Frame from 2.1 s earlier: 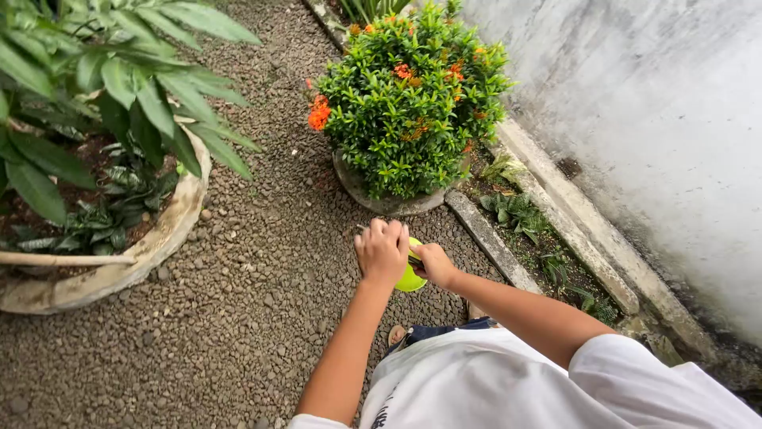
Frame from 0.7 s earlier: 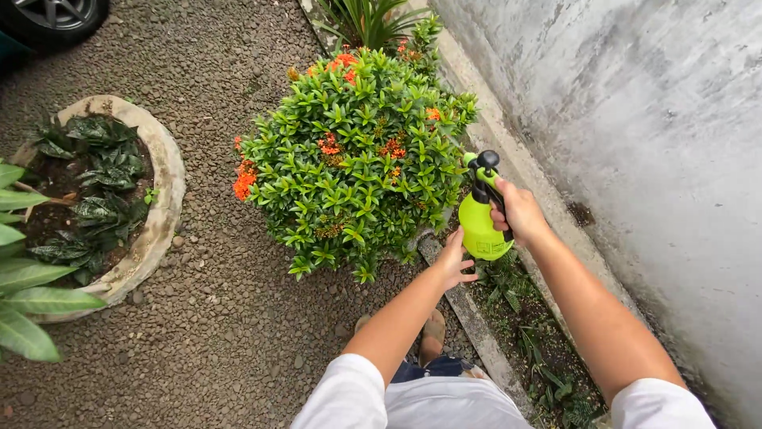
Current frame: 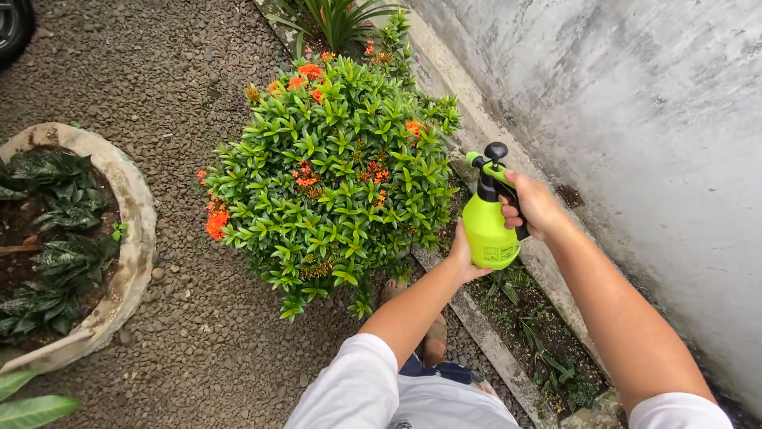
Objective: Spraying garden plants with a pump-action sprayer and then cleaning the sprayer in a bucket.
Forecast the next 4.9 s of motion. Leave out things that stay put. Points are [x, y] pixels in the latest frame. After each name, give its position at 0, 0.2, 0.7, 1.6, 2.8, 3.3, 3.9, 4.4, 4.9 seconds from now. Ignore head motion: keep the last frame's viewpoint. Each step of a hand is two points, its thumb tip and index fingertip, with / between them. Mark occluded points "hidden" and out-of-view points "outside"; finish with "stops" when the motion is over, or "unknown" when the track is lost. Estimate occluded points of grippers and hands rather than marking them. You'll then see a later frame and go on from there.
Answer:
lime green pump sprayer: [488, 218] [496, 217] [493, 238] [457, 229] [389, 353] [325, 424] outside outside outside
left hand: [461, 218]/[499, 229] [470, 214]/[509, 233] [468, 235]/[504, 255] [432, 227]/[470, 240] [372, 344]/[405, 352] [271, 425]/[264, 406] outside outside outside
right hand: [508, 172]/[508, 198] [517, 167]/[512, 193] [520, 192]/[514, 215] [480, 194]/[475, 217] [368, 300]/[376, 323] [312, 404]/[329, 419] outside outside outside

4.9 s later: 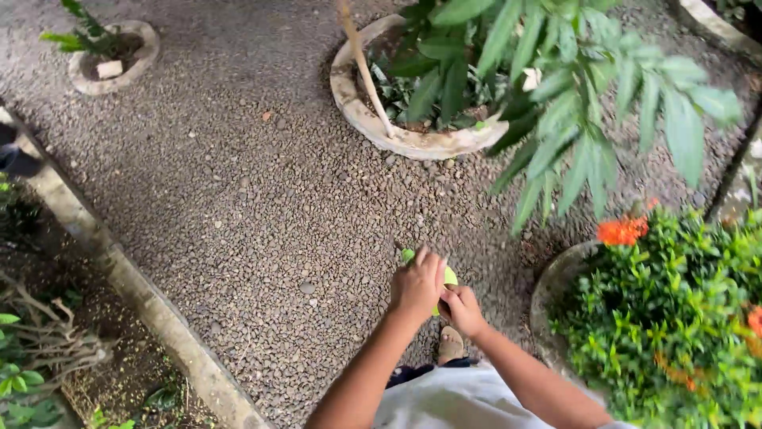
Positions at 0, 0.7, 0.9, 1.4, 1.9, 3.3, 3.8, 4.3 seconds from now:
lime green pump sprayer: [443, 282] [394, 224] [387, 204] [367, 193] [364, 166] [350, 149] [343, 154] [342, 155]
left hand: [444, 266]/[436, 270] [370, 203]/[360, 189] [333, 199]/[330, 192] [312, 176]/[312, 172] [323, 130]/[325, 124] [366, 127]/[376, 116] [371, 126]/[383, 110] [371, 127]/[375, 118]
right hand: [442, 293]/[442, 308] [415, 196]/[405, 211] [408, 173]/[400, 189] [392, 164]/[382, 177] [385, 142]/[376, 153] [384, 138]/[373, 145] [374, 141]/[364, 144] [368, 135]/[355, 147]

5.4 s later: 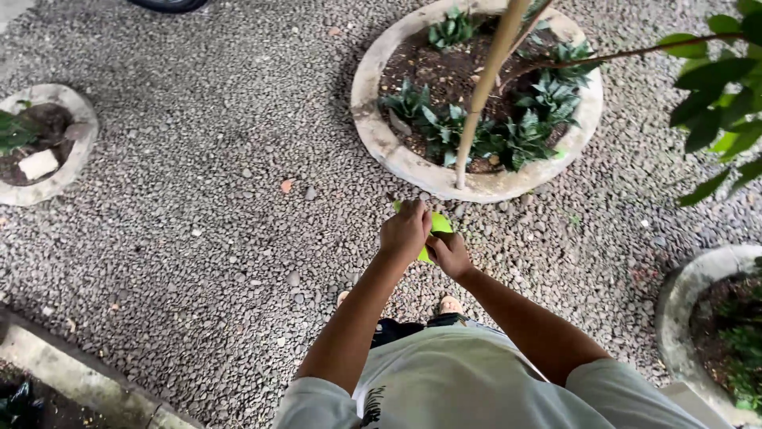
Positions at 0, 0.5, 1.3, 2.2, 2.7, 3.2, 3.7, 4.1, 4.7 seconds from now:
lime green pump sprayer: [433, 234] [304, 224] [305, 142] [393, 107] [374, 91] [349, 88] [331, 102] [311, 137] [274, 158]
left hand: [430, 211]/[421, 210] [275, 169]/[264, 181] [303, 100]/[298, 104] [398, 95]/[399, 93] [385, 89]/[387, 90] [358, 85]/[364, 87] [350, 90]/[364, 84] [335, 130]/[352, 128] [307, 140]/[323, 125]
right hand: [431, 237]/[433, 252] [317, 219]/[326, 234] [308, 129]/[310, 145] [423, 92]/[410, 98] [406, 84]/[390, 87] [379, 83]/[362, 87] [365, 100]/[348, 100] [349, 136]/[331, 135] [314, 154]/[296, 157]

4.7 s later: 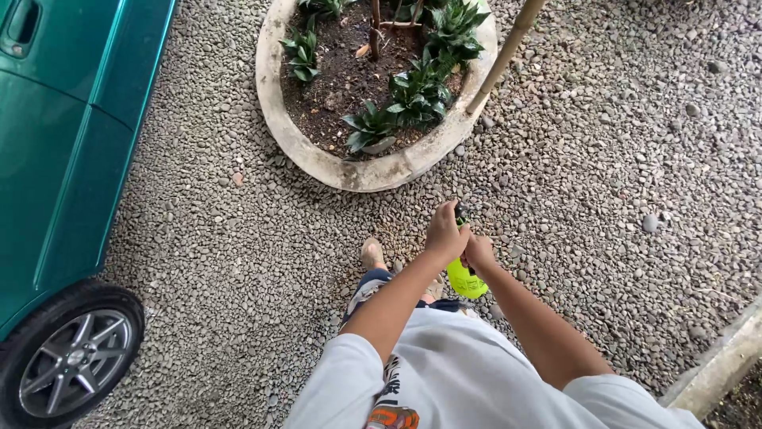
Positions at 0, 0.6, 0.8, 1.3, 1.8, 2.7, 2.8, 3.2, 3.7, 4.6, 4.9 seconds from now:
lime green pump sprayer: [464, 268] [426, 279] [406, 283] [381, 292] [360, 245] [366, 267] [361, 269] [364, 256] [367, 240] [333, 230] [317, 239]
left hand: [465, 224]/[454, 201] [421, 231]/[417, 218] [401, 236]/[397, 219] [379, 241]/[376, 223] [376, 204]/[373, 199] [393, 222]/[383, 216] [388, 209]/[378, 208] [383, 203]/[376, 207] [357, 213]/[350, 208] [341, 242]/[322, 205] [327, 246]/[316, 217]
right hand: [465, 226]/[461, 246] [420, 247]/[420, 265] [402, 247]/[401, 267] [380, 253]/[377, 272] [381, 221]/[375, 237] [393, 248]/[390, 265] [391, 248]/[388, 263] [385, 229]/[379, 244] [386, 202]/[379, 218] [336, 196]/[332, 212] [320, 201]/[316, 219]

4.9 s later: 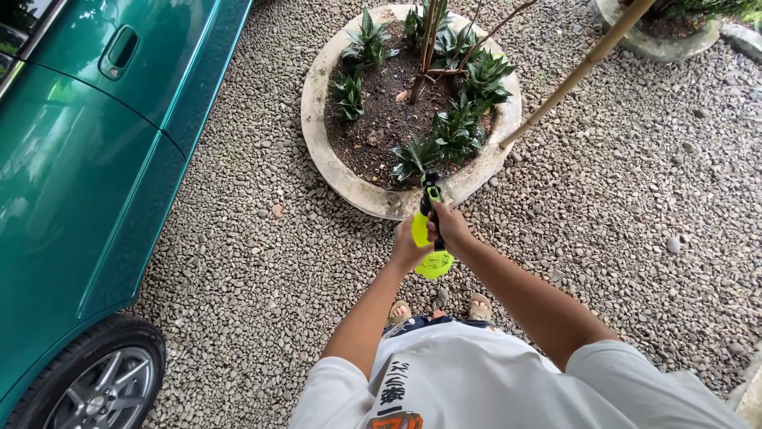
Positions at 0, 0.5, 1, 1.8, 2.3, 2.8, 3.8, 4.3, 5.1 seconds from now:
lime green pump sprayer: [431, 237] [397, 238] [380, 248] [357, 191] [345, 139] [325, 119] [328, 81] [312, 62] [317, 86]
left hand: [440, 244]/[427, 217] [403, 243]/[392, 219] [387, 244]/[381, 224] [361, 189]/[359, 175] [349, 146]/[335, 118] [329, 123]/[320, 102] [318, 84]/[326, 106] [315, 89]/[323, 108] [307, 92]/[314, 108]
right hand: [437, 200]/[432, 216] [407, 208]/[402, 223] [384, 203]/[382, 218] [353, 145]/[351, 158] [353, 102]/[347, 117] [333, 83]/[328, 98] [334, 40]/[328, 55] [337, 34]/[328, 48] [332, 41]/[321, 53]

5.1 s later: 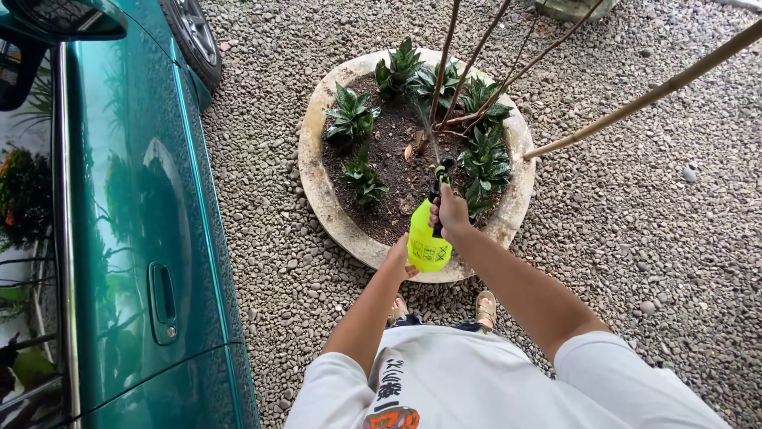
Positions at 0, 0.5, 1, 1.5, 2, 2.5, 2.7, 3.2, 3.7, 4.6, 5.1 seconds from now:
lime green pump sprayer: [430, 229] [429, 224] [456, 261] [571, 384] outside outside [755, 371] [716, 253] [709, 224] outside outside
left hand: [407, 234]/[412, 243] [404, 230]/[415, 238] [441, 235]/[424, 228] [649, 370]/[638, 361] outside outside outside [759, 207]/[736, 202] [723, 157]/[706, 157] outside outside
right hand: [444, 183]/[437, 200] [447, 187]/[440, 205] [476, 231]/[470, 252] [595, 365]/[575, 382] outside outside outside/[759, 396] [730, 228]/[727, 242] [710, 185]/[706, 202] outside outside

